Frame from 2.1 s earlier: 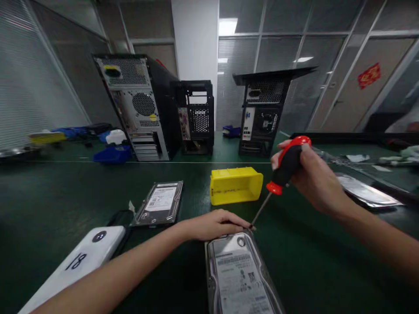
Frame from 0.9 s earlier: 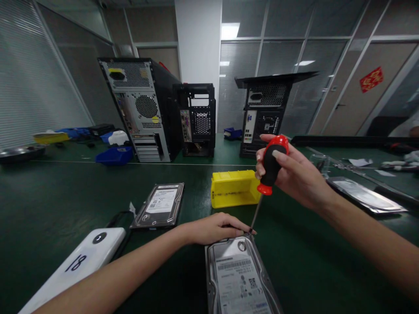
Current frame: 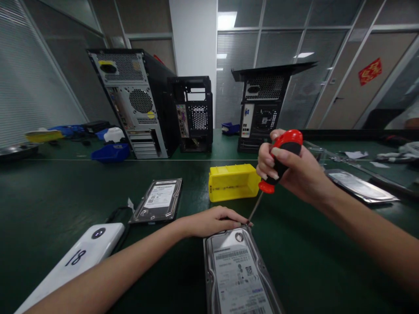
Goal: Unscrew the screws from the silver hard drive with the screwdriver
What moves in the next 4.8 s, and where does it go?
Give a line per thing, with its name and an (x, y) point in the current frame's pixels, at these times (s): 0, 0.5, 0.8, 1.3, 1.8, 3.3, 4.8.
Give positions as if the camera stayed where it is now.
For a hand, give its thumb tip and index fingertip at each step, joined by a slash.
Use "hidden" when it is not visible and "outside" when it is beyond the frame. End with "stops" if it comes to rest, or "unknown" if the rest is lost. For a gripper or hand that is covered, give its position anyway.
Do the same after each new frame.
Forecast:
silver hard drive: (238, 275) (243, 296) (245, 291) (245, 291) (244, 291) stops
right hand: (275, 148)/(275, 140) (272, 144)/(273, 143) (282, 139)/(267, 136) (275, 150)/(276, 141) (273, 153)/(272, 137) (289, 132)/(270, 147) (279, 143)/(274, 141)

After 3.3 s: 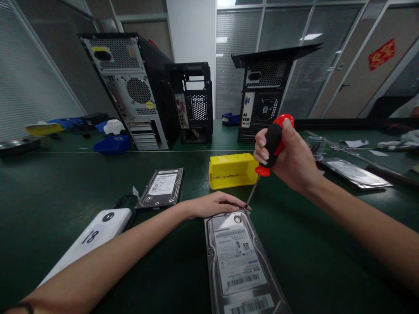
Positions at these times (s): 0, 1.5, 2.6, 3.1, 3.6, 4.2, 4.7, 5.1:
red and black screwdriver: (268, 160) (261, 159) (265, 157) (257, 155) (266, 157) (265, 156) (267, 158) (269, 159)
right hand: (285, 117)/(267, 134) (275, 128)/(271, 127) (256, 146)/(273, 122) (257, 147)/(266, 109) (285, 121)/(267, 117) (284, 119)/(268, 121) (290, 115)/(264, 119) (291, 114)/(273, 123)

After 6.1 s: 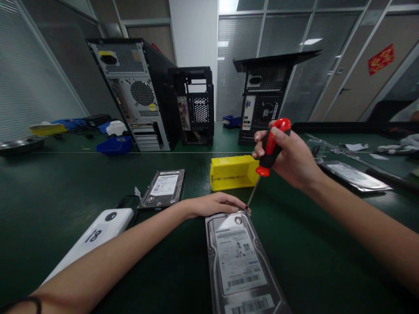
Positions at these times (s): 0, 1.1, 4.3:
right hand: (273, 131)/(269, 130) (277, 127)/(267, 128) (291, 117)/(272, 126)

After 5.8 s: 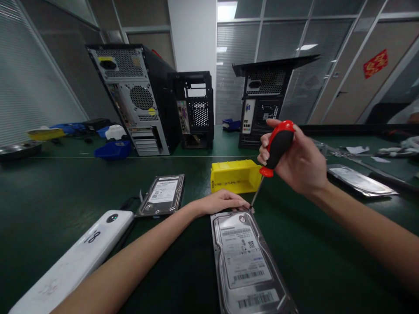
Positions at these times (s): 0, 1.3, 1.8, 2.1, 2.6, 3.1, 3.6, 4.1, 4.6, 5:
right hand: (296, 125)/(273, 126) (292, 124)/(290, 126) (288, 127)/(288, 124) (285, 128)/(285, 126) (271, 134)/(267, 127) (273, 126)/(258, 128) (287, 118)/(266, 130) (291, 114)/(266, 127) (284, 118)/(273, 131) (280, 125)/(266, 133)

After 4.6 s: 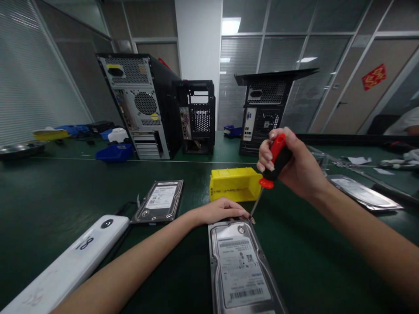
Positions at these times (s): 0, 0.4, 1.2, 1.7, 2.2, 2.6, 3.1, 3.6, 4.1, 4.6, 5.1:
right hand: (285, 129)/(274, 141) (280, 135)/(267, 142) (283, 133)/(265, 145) (289, 130)/(265, 136) (286, 131)/(270, 138) (273, 140)/(269, 137) (282, 132)/(266, 138) (290, 128)/(270, 135) (284, 132)/(276, 140) (282, 135)/(274, 144) (279, 136)/(268, 142)

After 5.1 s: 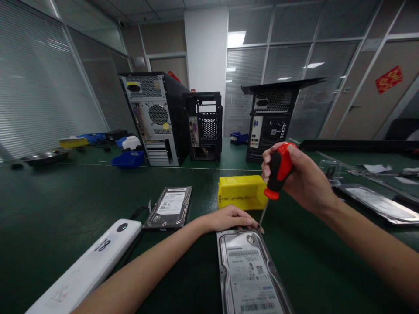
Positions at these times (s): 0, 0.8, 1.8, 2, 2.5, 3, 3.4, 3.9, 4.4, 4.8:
right hand: (287, 147)/(276, 152) (289, 146)/(277, 151) (289, 146)/(276, 152) (283, 151)/(279, 153) (287, 146)/(276, 152) (297, 138)/(280, 150) (285, 146)/(287, 156) (285, 147)/(286, 157) (298, 138)/(279, 148) (301, 137)/(284, 150)

